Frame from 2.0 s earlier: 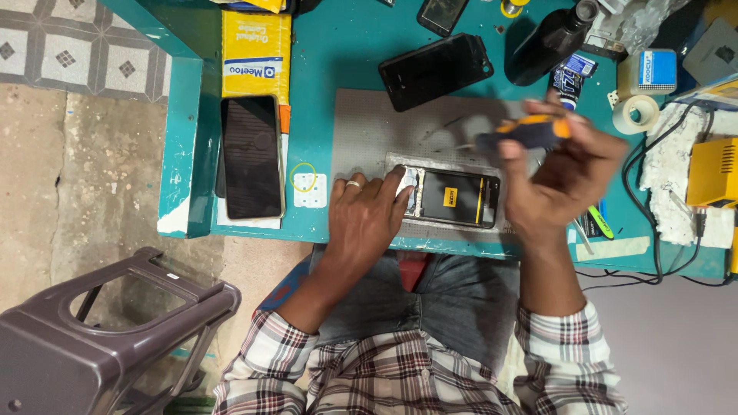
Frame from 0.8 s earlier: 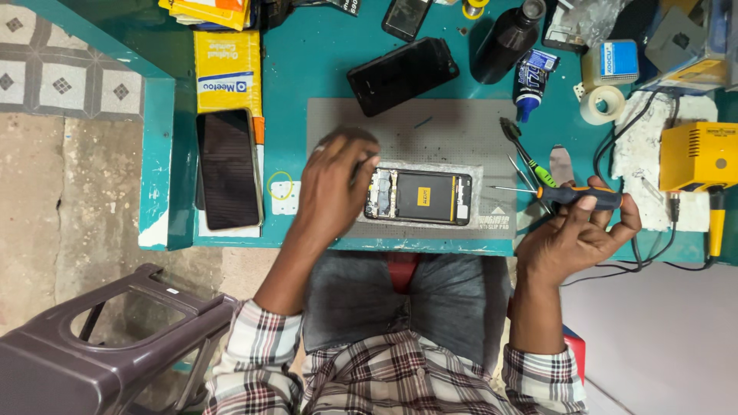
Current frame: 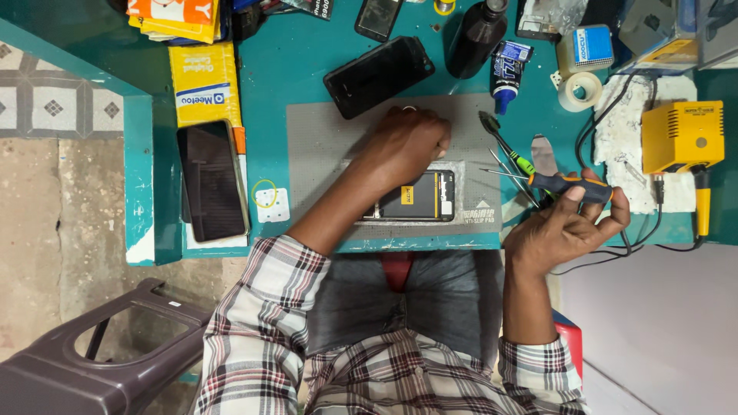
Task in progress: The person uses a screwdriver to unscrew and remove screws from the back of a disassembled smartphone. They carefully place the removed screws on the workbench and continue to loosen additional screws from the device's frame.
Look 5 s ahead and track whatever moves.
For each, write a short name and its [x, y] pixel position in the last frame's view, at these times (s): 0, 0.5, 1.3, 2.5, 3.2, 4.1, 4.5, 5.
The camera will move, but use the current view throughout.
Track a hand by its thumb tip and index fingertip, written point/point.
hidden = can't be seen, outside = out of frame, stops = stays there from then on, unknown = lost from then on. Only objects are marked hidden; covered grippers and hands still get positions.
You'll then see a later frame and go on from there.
black and orange screwdriver: [556, 184] [551, 183] [551, 182] [447, 156] [434, 136] [387, 177] stops
left hand: [443, 148]/[437, 146] [441, 146]/[439, 149] [398, 133]/[382, 111] [353, 173]/[334, 166] [372, 182]/[336, 175] [365, 199]/[356, 192] [363, 199]/[355, 190] [364, 198]/[359, 183]
right hand: [577, 191]/[614, 191] [574, 187]/[611, 187] [570, 188]/[613, 191] [462, 164]/[510, 150] [417, 156]/[480, 105] [381, 190]/[392, 166] [381, 189]/[392, 165] [385, 189]/[398, 162]

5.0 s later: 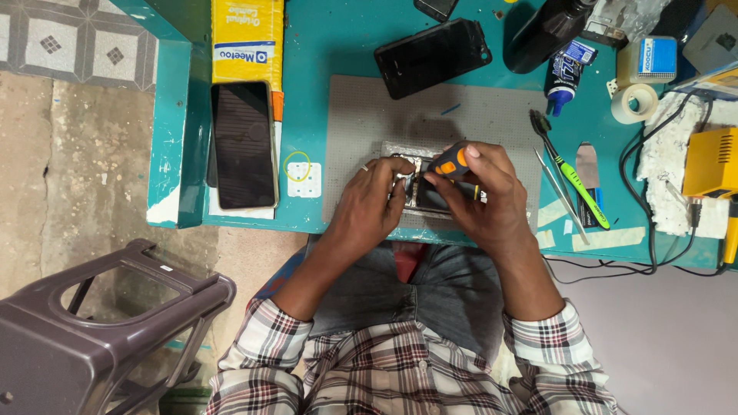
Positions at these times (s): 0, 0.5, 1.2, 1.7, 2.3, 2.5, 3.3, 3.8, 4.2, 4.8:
black and orange screwdriver: [447, 163] [458, 168] [481, 168] [513, 163] [517, 161] [519, 161] [527, 159] [532, 160] [541, 161] [525, 161]
left hand: [402, 184]/[402, 168] [416, 184]/[408, 175] [407, 172]/[406, 164] [411, 178]/[410, 172] [411, 177]/[413, 172] [407, 175]/[410, 169] [401, 173]/[410, 163] [407, 133]/[392, 128] [412, 160]/[393, 118] [417, 166]/[398, 126]
right hand: [432, 177]/[468, 149] [438, 178]/[481, 156] [458, 179]/[518, 164] [483, 176]/[559, 154] [486, 173]/[563, 152] [490, 171]/[568, 151] [497, 169]/[575, 149] [501, 171]/[591, 152] [516, 168]/[624, 160] [501, 166]/[609, 157]

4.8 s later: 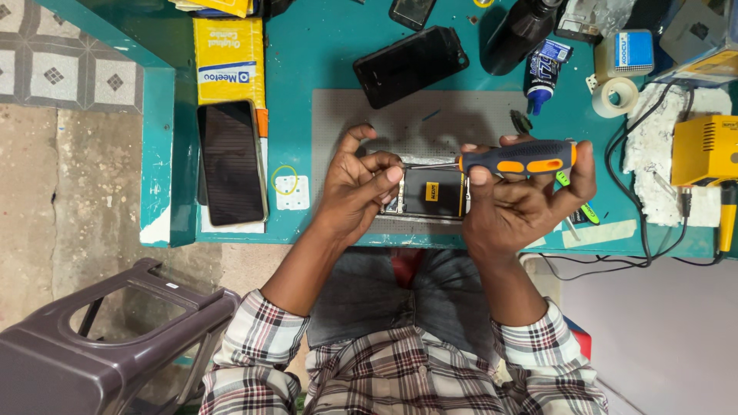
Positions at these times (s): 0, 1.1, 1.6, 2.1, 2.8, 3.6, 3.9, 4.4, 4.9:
black and orange screwdriver: [500, 160] [423, 159] [416, 160] [414, 162] [413, 154] [406, 141] [408, 136] stops
left hand: [397, 171]/[378, 132] [393, 174]/[372, 117] [385, 178]/[368, 121] [386, 177]/[367, 120] [386, 177]/[365, 121] [383, 204]/[389, 188] [381, 201]/[385, 189] stops
right hand: [477, 167]/[582, 152] [410, 173]/[437, 149] [406, 176]/[423, 150] [406, 178]/[421, 154] [406, 178]/[418, 135] [398, 165]/[413, 133] [394, 157]/[416, 121] [392, 157]/[413, 123] [398, 155]/[422, 124]

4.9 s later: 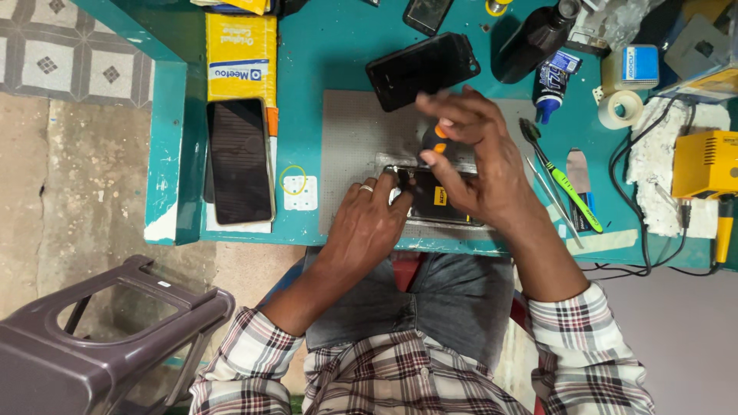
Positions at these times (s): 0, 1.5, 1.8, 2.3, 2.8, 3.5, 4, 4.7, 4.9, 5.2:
black and orange screwdriver: [434, 143] [434, 146] [430, 142] [452, 133] [606, 195] [592, 198] [591, 197] [506, 252] [501, 254] [500, 254]
left hand: [394, 207]/[398, 196] [395, 207]/[403, 188] [394, 211]/[401, 192] [389, 206]/[408, 178] [463, 160]/[459, 152] [482, 143]/[484, 142] [424, 79]/[397, 73] [414, 268]/[386, 245] [416, 270]/[392, 246] [417, 267]/[394, 244]
right hand: [419, 160]/[446, 130] [416, 158]/[451, 141] [423, 157]/[451, 135] [449, 160]/[483, 133] [626, 208]/[658, 215] [609, 208]/[650, 216] [606, 207]/[646, 220] [525, 262]/[569, 250] [516, 266]/[560, 249] [515, 266]/[558, 248]

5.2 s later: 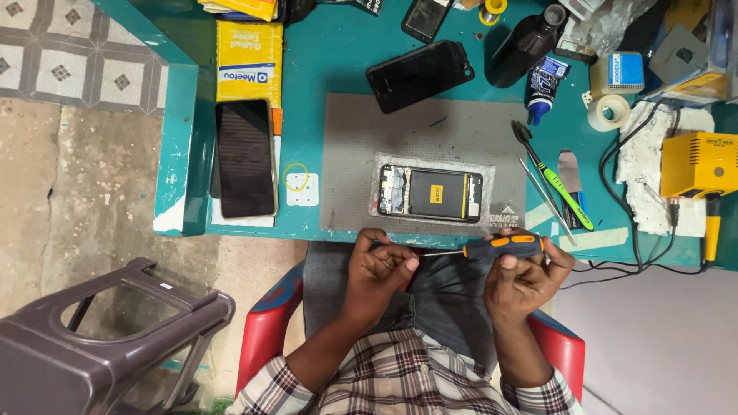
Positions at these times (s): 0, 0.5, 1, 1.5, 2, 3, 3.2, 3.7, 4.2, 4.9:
black and orange screwdriver: [491, 248] [491, 248] [494, 244] [466, 188] [428, 177] [425, 160] [431, 158] [421, 165] stops
left hand: [412, 262]/[389, 241] [413, 263]/[393, 243] [421, 271]/[399, 249] [417, 205]/[403, 192] [398, 197]/[390, 182] [400, 204]/[389, 182] [409, 216]/[406, 196] [412, 219]/[405, 205] [411, 219]/[404, 210] [410, 220]/[403, 211]
right hand: [506, 259]/[547, 241] [506, 260]/[546, 241] [489, 251]/[541, 224] [446, 203]/[498, 178] [417, 189]/[442, 167] [425, 175]/[440, 143] [414, 164]/[450, 138] [407, 177]/[429, 156] stops

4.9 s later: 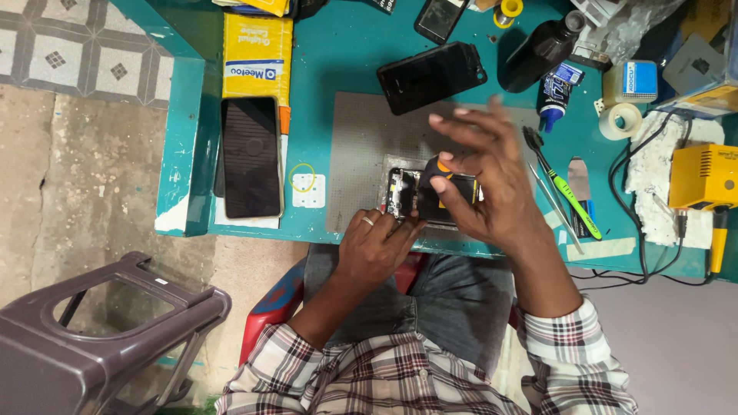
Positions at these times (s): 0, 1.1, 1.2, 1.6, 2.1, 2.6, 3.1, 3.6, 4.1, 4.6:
black and orange screwdriver: [435, 172] [434, 169] [438, 171] [438, 166] [437, 165] [440, 165] [448, 163] [599, 221] [592, 227] [592, 228]
left hand: [420, 225]/[413, 216] [420, 225]/[408, 215] [419, 224]/[406, 214] [418, 225]/[413, 213] [420, 226]/[413, 217] [418, 224]/[414, 212] [420, 224]/[414, 214] [416, 226]/[412, 217] [420, 124]/[420, 115] [467, 164]/[467, 157]
right hand: [424, 185]/[450, 163] [420, 181]/[447, 158] [418, 182]/[450, 159] [427, 179]/[458, 163] [426, 176]/[453, 160] [432, 179]/[456, 163] [436, 176]/[463, 152] [624, 230]/[653, 237] [613, 237]/[640, 248] [610, 235]/[641, 248]

